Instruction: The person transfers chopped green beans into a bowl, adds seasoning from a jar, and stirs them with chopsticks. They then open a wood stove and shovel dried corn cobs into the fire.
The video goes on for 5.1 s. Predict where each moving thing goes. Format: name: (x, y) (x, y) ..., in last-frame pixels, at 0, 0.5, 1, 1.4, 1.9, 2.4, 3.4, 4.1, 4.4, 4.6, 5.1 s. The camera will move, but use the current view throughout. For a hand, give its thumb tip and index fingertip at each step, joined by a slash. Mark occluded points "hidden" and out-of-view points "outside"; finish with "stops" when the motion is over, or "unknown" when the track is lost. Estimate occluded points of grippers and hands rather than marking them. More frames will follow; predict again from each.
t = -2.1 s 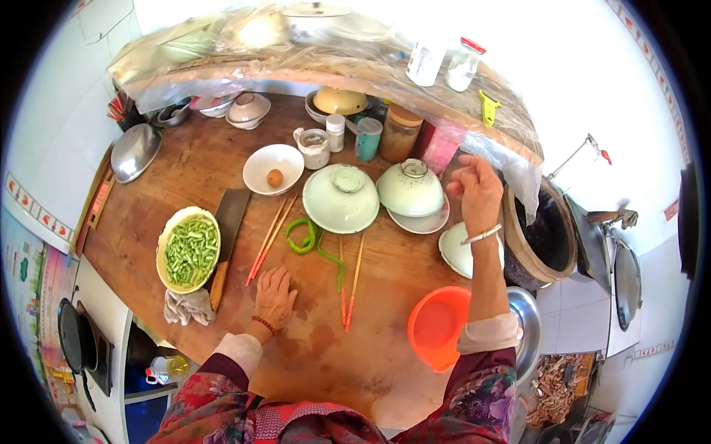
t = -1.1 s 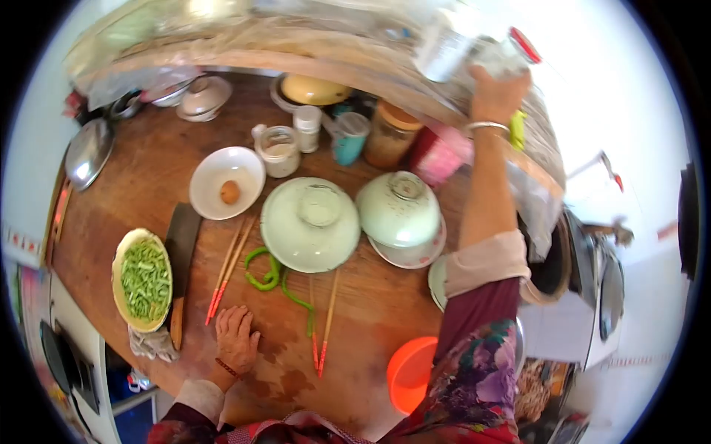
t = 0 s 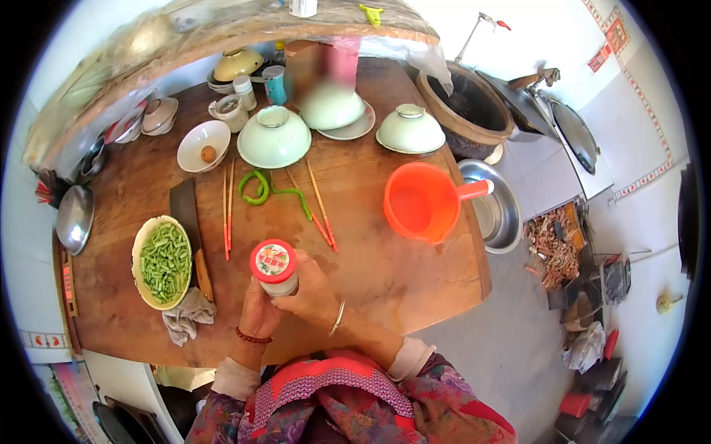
glass seasoning jar: (277, 275) (270, 295) (260, 300) (230, 310) (188, 306) (161, 314) (137, 322) (143, 336) stops
red jar lid: (273, 260) (296, 275) (271, 251) (289, 267) stops
small white spoon: hidden hidden (283, 289) (256, 302) hidden hidden (163, 300) (159, 246) (163, 250) (155, 260) (162, 247)
left hand: (252, 273)/(273, 258) (244, 294)/(251, 280) (241, 285)/(265, 285) (215, 291)/(236, 296) (182, 290)/(201, 294) (160, 295)/(176, 301) (145, 317)/(145, 308) (129, 338)/(143, 334) stops
right hand: (277, 296)/(283, 250) (282, 287)/(293, 252) (265, 266)/(263, 239) (269, 269)/(267, 245) (221, 293)/(215, 290) (183, 296)/(172, 293) (168, 284)/(166, 284) (166, 236)/(167, 237) (169, 239)/(171, 240) (162, 248)/(163, 248) (170, 239)/(170, 239)

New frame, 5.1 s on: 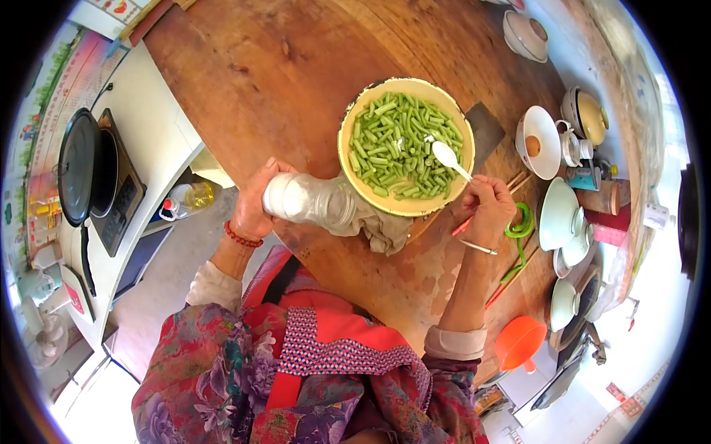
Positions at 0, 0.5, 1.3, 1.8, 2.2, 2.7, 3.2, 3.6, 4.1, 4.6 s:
glass seasoning jar: (310, 201) (324, 202) (357, 244) (413, 276) (460, 301) (493, 320) (517, 334) (534, 324) (563, 317) (656, 265)
red jar lid: (471, 303) (471, 303) (471, 303) (478, 302) (502, 330) (530, 354) (548, 370) (569, 354) (589, 329) (665, 280)
small white spoon: (450, 160) (452, 178) (381, 246) (436, 283) hidden hidden hidden hidden hidden hidden
left hand: (268, 160)/(295, 177) (287, 159)/(310, 174) (340, 199)/(358, 214) (406, 236)/(418, 257) (452, 261)/(452, 276) (496, 292)/(490, 300) (527, 306)/(517, 316) (537, 303)/(533, 307) (563, 305)/(565, 309) (487, 279)/(501, 260)
right hand: (474, 182)/(471, 178) (483, 198)/(480, 195) (425, 281)/(433, 271) (466, 306)/(484, 296) (483, 336)/(506, 311) (508, 349)/(536, 333) (531, 360)/(549, 351) (561, 346)/(575, 330) (556, 336)/(582, 315) (652, 261)/(658, 273)

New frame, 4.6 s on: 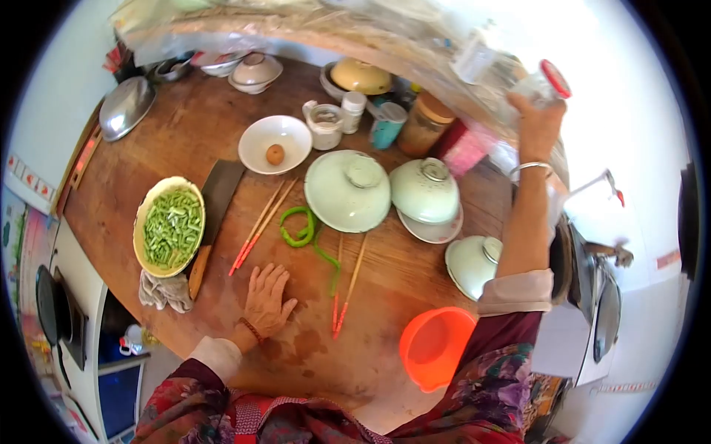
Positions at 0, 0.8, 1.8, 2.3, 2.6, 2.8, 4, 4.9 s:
glass seasoning jar: (534, 93) (515, 86) stops
red jar lid: (554, 79) (536, 65) stops
pair of red-handled wooden chopsticks: (261, 226) (261, 226) (263, 238) (271, 276) (274, 308) (254, 290) (161, 224) (142, 230)
left hand: (292, 299)/(284, 272) (293, 301)/(285, 274) (160, 300)/(156, 282) (161, 307)/(159, 294) (167, 295)/(167, 285) (149, 271)/(148, 260) (142, 242)/(128, 219) (130, 243)/(125, 220)
right hand: (511, 93)/(546, 94) (500, 104)/(506, 92) (262, 277)/(271, 273) (274, 317)/(278, 312) (278, 323)/(285, 316) (250, 288)/(256, 283) (142, 214)/(147, 209) (123, 223)/(126, 218)

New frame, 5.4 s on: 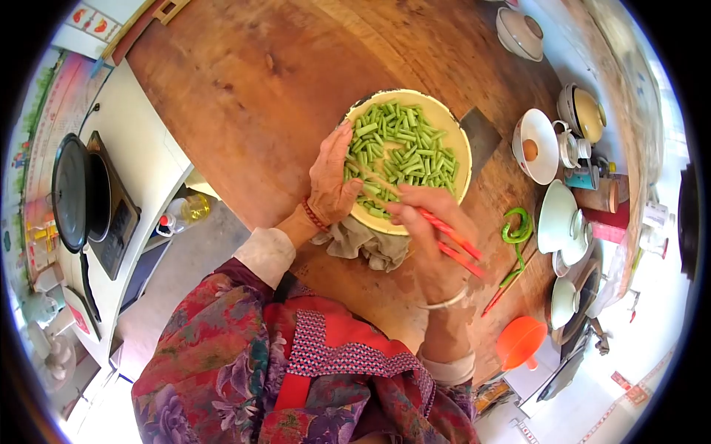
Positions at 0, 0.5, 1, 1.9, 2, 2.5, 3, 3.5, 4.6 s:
pair of red-handled wooden chopsticks: (422, 220) (442, 243) (499, 234) (483, 150) (470, 156) (423, 204) (454, 225) (492, 220) (471, 201)
right hand: (419, 208)/(416, 197) (434, 240)/(434, 227) (513, 228)/(509, 219) (482, 142)/(482, 132) (462, 143)/(463, 133) (415, 194)/(415, 184) (449, 214)/(448, 210) (502, 204)/(495, 198) (463, 188)/(462, 185)

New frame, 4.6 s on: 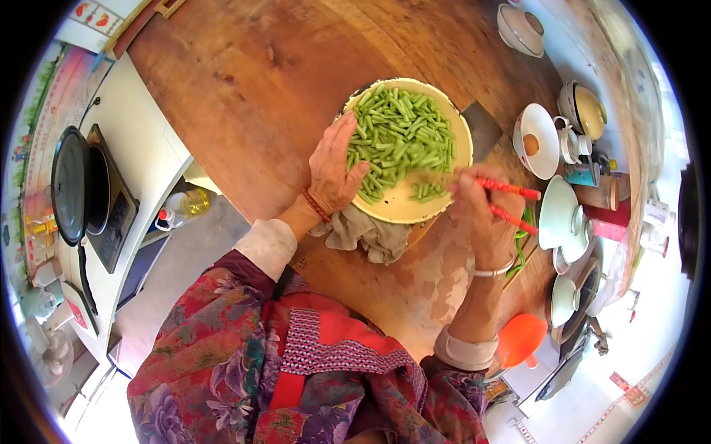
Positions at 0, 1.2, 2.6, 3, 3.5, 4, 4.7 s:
yellow enamel bowl of chopped green beans: (405, 150) (403, 151) (406, 151) (406, 149) (419, 72) stops
pair of red-handled wooden chopsticks: (472, 190) (450, 159) (525, 229) (501, 268) (501, 284) (501, 304) (482, 353)
grey-beige dishcloth: (366, 235) (366, 235) (366, 235) (366, 235) (366, 235) (359, 192) (446, 237)
left hand: (369, 162)/(352, 118) (368, 160)/(353, 118) (342, 158)/(332, 119) (351, 160)/(352, 149) (379, 120)/(368, 107) (351, 210)/(349, 185) (449, 224)/(449, 213)
right hand: (464, 176)/(462, 173) (447, 145)/(441, 142) (545, 226)/(541, 216) (522, 278)/(519, 271) (519, 296)/(511, 285) (507, 311)/(507, 304) (474, 361)/(482, 357)

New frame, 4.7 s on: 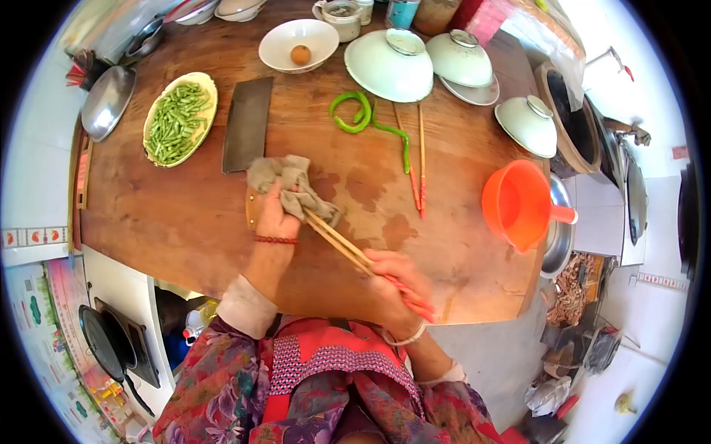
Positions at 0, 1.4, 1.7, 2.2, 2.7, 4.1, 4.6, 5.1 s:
pair of red-handled wooden chopsticks: (364, 263) (424, 164) (424, 158) (432, 183) (412, 283) (465, 353) (490, 366) (538, 343)
grey-beige dishcloth: (291, 188) (336, 183) (336, 182) (331, 184) (328, 186) (354, 205) (358, 212) (358, 212)
single red-handled wooden chopstick: (422, 159) (457, 173) (454, 180) stops
left hand: (281, 177)/(281, 169) (317, 198)/(312, 168) (318, 198)/(312, 169) (317, 196)/(313, 170) (333, 197)/(318, 170) (379, 254)/(384, 217) (502, 392)/(488, 399) (525, 370)/(520, 374)
right hand: (371, 280)/(373, 268) (432, 190)/(441, 180) (430, 168)/(439, 160) (434, 187)/(439, 178) (406, 324)/(396, 317) (435, 385)/(431, 375) (463, 402)/(456, 398) (503, 385)/(497, 380)

